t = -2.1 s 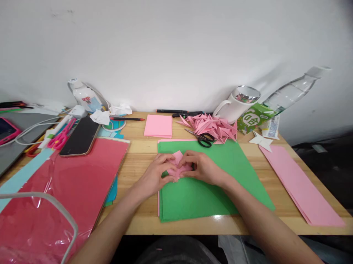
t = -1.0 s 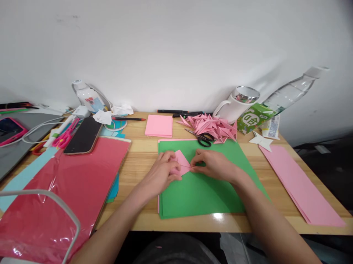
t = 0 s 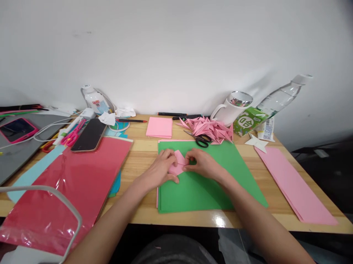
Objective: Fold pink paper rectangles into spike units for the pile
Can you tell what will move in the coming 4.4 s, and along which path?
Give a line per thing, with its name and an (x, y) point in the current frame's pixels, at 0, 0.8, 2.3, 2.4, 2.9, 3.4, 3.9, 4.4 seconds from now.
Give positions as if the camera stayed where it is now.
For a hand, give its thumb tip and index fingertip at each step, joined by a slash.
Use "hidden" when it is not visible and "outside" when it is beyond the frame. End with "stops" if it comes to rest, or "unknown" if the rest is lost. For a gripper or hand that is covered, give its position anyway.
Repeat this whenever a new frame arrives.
pink origami paper piece: (178, 164) (175, 164) (172, 159) stops
left hand: (179, 183)/(177, 168) (169, 164)/(170, 163) (166, 164)/(169, 167) (166, 163)/(169, 167) (170, 163)/(169, 167) (169, 163)/(169, 167) (169, 166)/(168, 167) (170, 170)/(168, 167)
right hand: (184, 169)/(187, 166) (182, 160)/(175, 155) (177, 161)/(176, 159) stops

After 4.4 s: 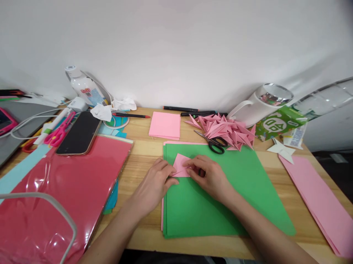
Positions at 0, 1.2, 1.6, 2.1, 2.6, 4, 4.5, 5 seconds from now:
left hand: (178, 182)/(176, 179) (177, 175)/(178, 178) (178, 175)/(178, 179) (177, 172)/(177, 179) (176, 173)/(176, 181) (182, 172)/(178, 172) (167, 175)/(170, 179) (178, 180)/(180, 176)
right hand: (189, 169)/(184, 168) (186, 173)/(182, 173) (187, 173)/(188, 177) (187, 170)/(188, 175) (189, 170)/(192, 167) (198, 174)/(199, 175) (199, 175)/(200, 175) (199, 169)/(200, 170)

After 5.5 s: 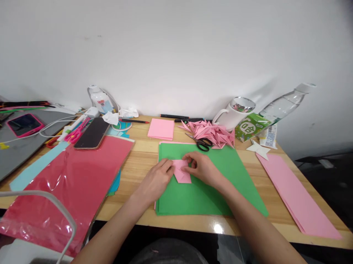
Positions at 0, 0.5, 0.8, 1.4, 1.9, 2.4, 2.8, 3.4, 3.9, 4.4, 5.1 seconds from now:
left hand: (173, 173)/(177, 173) (177, 176)/(178, 172) (177, 174)/(178, 174) (176, 173)/(177, 174) (176, 174)/(178, 171) (176, 174)/(181, 171) (176, 173)/(180, 169) (176, 174)/(178, 173) (173, 173)/(177, 171) (176, 174)/(177, 166) (176, 172)/(177, 164)
right hand: (184, 168)/(183, 162) (185, 165)/(179, 163) (183, 166)/(178, 168) (182, 171)/(178, 171) (182, 169)/(178, 167) (182, 170)/(177, 168) (182, 171)/(176, 166) (183, 171)/(175, 169) stops

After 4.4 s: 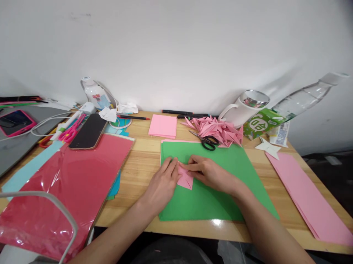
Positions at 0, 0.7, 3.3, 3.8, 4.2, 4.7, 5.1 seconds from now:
pink origami paper piece: (185, 176) (185, 177) (174, 169) (174, 165) (171, 156) (171, 151) (174, 149)
left hand: (180, 176)/(181, 167) (180, 174)/(180, 165) (172, 168)/(169, 172) (173, 164)/(169, 168) (174, 153)/(170, 156) (174, 148)/(172, 151) (177, 148)/(174, 151)

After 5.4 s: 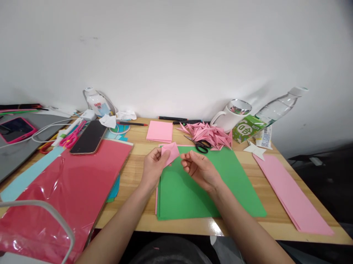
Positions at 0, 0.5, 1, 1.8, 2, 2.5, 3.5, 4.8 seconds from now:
pink origami paper piece: (170, 153) (171, 157) (175, 159) (176, 163) (176, 163) (177, 163) (180, 167) (181, 155)
left hand: (173, 151)/(169, 155) (173, 154)/(171, 158) (176, 156)/(172, 162) (180, 161)/(171, 165) (180, 160)/(171, 165) (180, 161)/(171, 165) (180, 156)/(175, 168) (187, 164)/(187, 168)
right hand: (189, 153)/(186, 158) (176, 160)/(184, 158) (179, 159)/(183, 157) (181, 164)/(185, 155) (180, 164)/(186, 156) (180, 166)/(183, 157) (180, 169)/(179, 160) (188, 159)/(187, 153)

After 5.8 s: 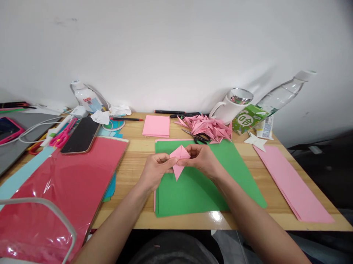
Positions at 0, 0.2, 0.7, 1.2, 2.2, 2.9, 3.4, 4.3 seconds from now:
pink origami paper piece: (179, 161) (179, 161) (180, 165) (181, 158) (174, 158) (174, 160) (173, 164) (172, 165)
left hand: (182, 160)/(174, 167) (182, 160)/(175, 167) (180, 159)/(175, 164) (189, 173)/(179, 174) (175, 156)/(173, 155) (173, 157)/(174, 155) (175, 157)/(171, 156) (175, 157)/(171, 158)
right hand: (178, 167)/(182, 157) (178, 168)/(181, 158) (179, 171)/(182, 165) (179, 161)/(178, 156) (177, 158)/(177, 153) (176, 157)/(174, 155) (175, 157)/(177, 157) (174, 159)/(176, 160)

